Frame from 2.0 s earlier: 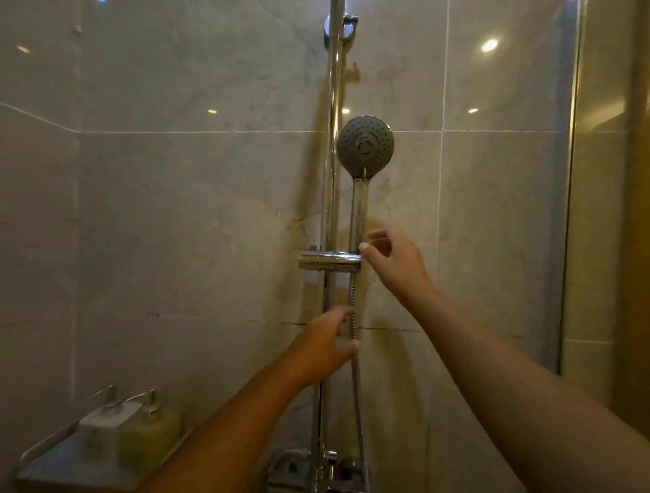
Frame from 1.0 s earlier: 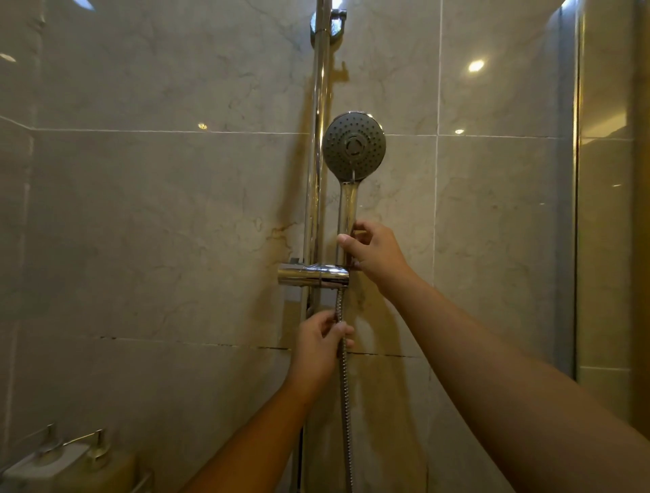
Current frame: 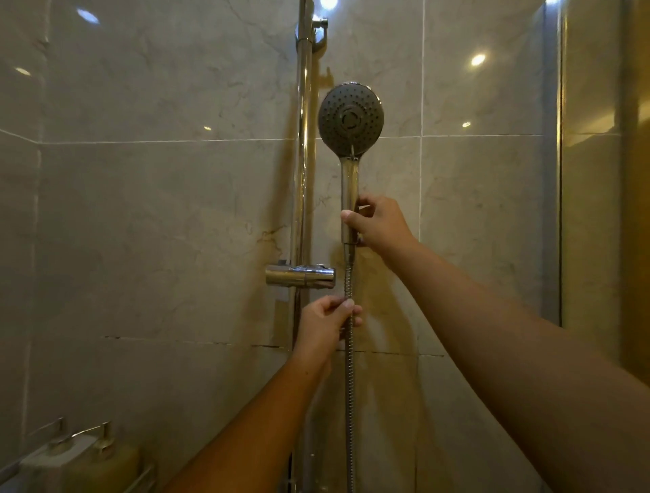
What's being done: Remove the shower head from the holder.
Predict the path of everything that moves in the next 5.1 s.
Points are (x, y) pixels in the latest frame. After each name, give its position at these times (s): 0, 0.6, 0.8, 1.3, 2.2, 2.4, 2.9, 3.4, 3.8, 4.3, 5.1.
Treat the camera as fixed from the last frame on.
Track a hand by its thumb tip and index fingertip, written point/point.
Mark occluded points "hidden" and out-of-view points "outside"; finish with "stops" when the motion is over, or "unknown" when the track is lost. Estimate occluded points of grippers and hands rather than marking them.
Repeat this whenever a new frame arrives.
chrome handheld shower head: (350, 160) (363, 245) (353, 285) (298, 485) outside outside outside outside outside outside outside
flexible metal shower hose: (349, 376) outside outside outside outside outside outside outside outside outside outside
left hand: (349, 302)/(352, 297) (369, 426)/(369, 414) outside/(355, 483) outside outside outside outside outside outside outside outside
right hand: (343, 211)/(347, 206) (355, 301)/(363, 280) (342, 349)/(350, 333) outside outside outside outside outside outside outside outside

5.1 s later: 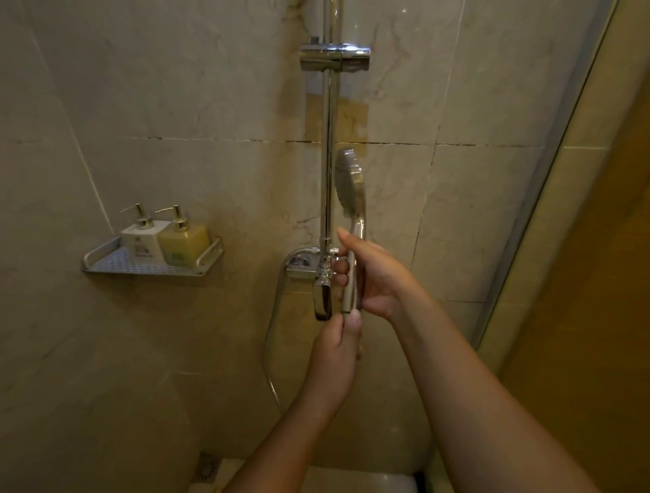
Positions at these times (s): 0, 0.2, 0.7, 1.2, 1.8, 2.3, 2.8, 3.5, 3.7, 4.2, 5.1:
chrome handheld shower head: (359, 219) (374, 202) (373, 221) (358, 210) (351, 217) (336, 218) (344, 215) (347, 198) (346, 198) (348, 201) (352, 196)
flexible metal shower hose: (270, 381) (349, 410) (333, 436) (345, 433) (330, 444) (320, 438) (321, 423) (331, 407) (333, 404) stops
left hand: (358, 310)/(362, 337) (358, 300)/(369, 328) (351, 313)/(352, 327) (368, 312)/(376, 333) (353, 317)/(355, 338) (342, 313)/(346, 332) (342, 310)/(342, 326) (346, 291)/(346, 309) (348, 288)/(350, 304) (349, 289)/(356, 295) (351, 287)/(357, 295)
right hand: (333, 231)/(339, 250) (357, 211)/(351, 237) (342, 227)/(344, 243) (352, 213)/(344, 228) (335, 226)/(336, 235) (337, 228)/(323, 236) (331, 234)/(329, 231) (337, 221)/(331, 220) (345, 218)/(336, 216) (325, 217)/(326, 227) (336, 214)/(330, 224)

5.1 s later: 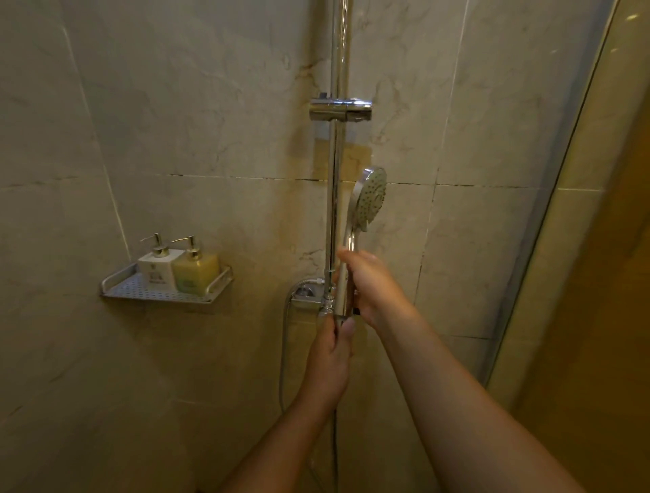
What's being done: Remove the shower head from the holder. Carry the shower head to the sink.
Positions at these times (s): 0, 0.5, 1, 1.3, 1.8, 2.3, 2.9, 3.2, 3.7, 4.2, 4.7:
chrome handheld shower head: (353, 233) (356, 224) (362, 216) (364, 217) (359, 219) (371, 217) (394, 229) (397, 232) (422, 208) (430, 160) (413, 108)
flexible metal shower hose: (334, 437) (333, 430) (343, 412) (341, 409) (345, 408) (347, 418) (348, 401) (352, 364) (387, 294) (385, 249) (372, 217)
left hand: (351, 319)/(357, 328) (350, 309)/(359, 313) (359, 301)/(362, 316) (358, 300)/(365, 309) (362, 305)/(368, 318) (370, 307)/(379, 315) (361, 315)/(364, 305) (368, 275)/(368, 254) (396, 205)/(391, 185) (401, 167)/(395, 146) (375, 144)/(372, 127)
right hand: (338, 249)/(332, 258) (346, 240)/(340, 248) (346, 227)/(351, 237) (350, 237)/(348, 240) (363, 233)/(338, 249) (348, 217)/(353, 234) (367, 237)/(370, 248) (378, 240)/(373, 251) (402, 217)/(403, 213) (396, 177)/(399, 177) (382, 127)/(387, 129)

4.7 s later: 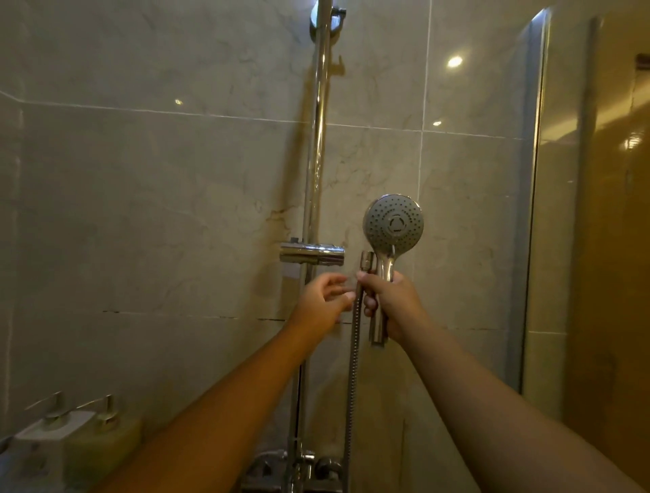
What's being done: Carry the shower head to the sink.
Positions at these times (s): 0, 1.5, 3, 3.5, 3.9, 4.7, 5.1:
chrome handheld shower head: (387, 259) (356, 222) (374, 332) (370, 419) (440, 479) hidden hidden
flexible metal shower hose: (351, 376) (337, 324) (342, 352) (342, 352) (342, 352) hidden hidden
left hand: (351, 293)/(347, 275) (338, 335)/(344, 329) (357, 394)/(358, 386) outside/(378, 479) outside unknown
right hand: (357, 275)/(361, 277) (333, 240)/(340, 244) (368, 337)/(363, 343) (369, 431)/(359, 427) outside/(435, 470) unknown

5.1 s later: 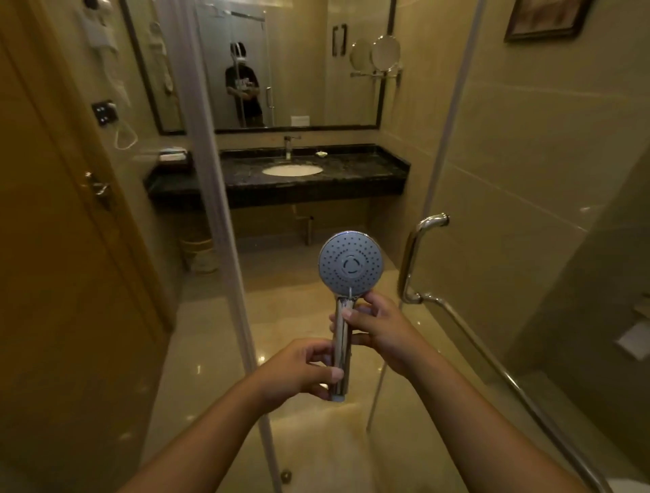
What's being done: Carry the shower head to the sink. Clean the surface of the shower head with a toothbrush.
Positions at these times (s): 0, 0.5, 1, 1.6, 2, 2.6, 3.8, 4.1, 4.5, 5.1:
chrome handheld shower head: (346, 301) (374, 250) (381, 251) (382, 214) (360, 193) (303, 160) (273, 146) (258, 148) (247, 159) (234, 168)
left hand: (340, 374)/(346, 359) (380, 296)/(383, 287) (389, 295)/(393, 286) (390, 244)/(391, 237) (366, 217)/(367, 212) (308, 177)/(308, 172) (276, 152)/(276, 151) (260, 152)/(260, 151) (249, 160)/(249, 161) (238, 169)/(238, 170)
right hand: (342, 313)/(341, 294) (373, 255)/(370, 243) (380, 260)/(377, 243) (383, 225)/(380, 211) (360, 202)/(358, 192) (303, 167)/(302, 163) (273, 148)/(272, 147) (257, 149)/(257, 149) (247, 158)/(248, 160) (247, 173)/(252, 173)

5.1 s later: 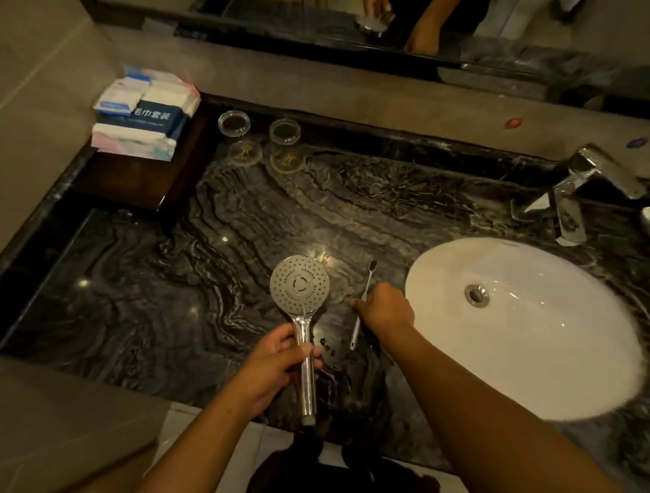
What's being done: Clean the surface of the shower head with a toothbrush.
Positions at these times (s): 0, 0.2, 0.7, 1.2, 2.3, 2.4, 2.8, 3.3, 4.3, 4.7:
chrome handheld shower head: (302, 320) (305, 320) (354, 313) (392, 316) (407, 310) (408, 310) (401, 312) (391, 308) (392, 301) (393, 297)
white toothbrush: (363, 304) (367, 296) (418, 294) (427, 307) (461, 269) (466, 262) (472, 262) (425, 285) (425, 288) (417, 302)
left hand: (310, 349)/(313, 332) (313, 350)/(316, 335) (358, 350)/(362, 321) (402, 332)/(403, 324) (418, 339)/(419, 309) (420, 339)/(421, 310) (409, 341)/(415, 316) (404, 338)/(407, 314) (400, 328)/(403, 312) (399, 322)/(400, 318)
right hand: (350, 296)/(369, 303) (362, 296)/(370, 309) (423, 300)/(411, 312) (433, 305)/(435, 335) (468, 263)/(465, 300) (474, 256)/(468, 293) (480, 257)/(476, 291) (437, 280)/(443, 311) (430, 285)/(443, 319) (423, 301)/(437, 334)

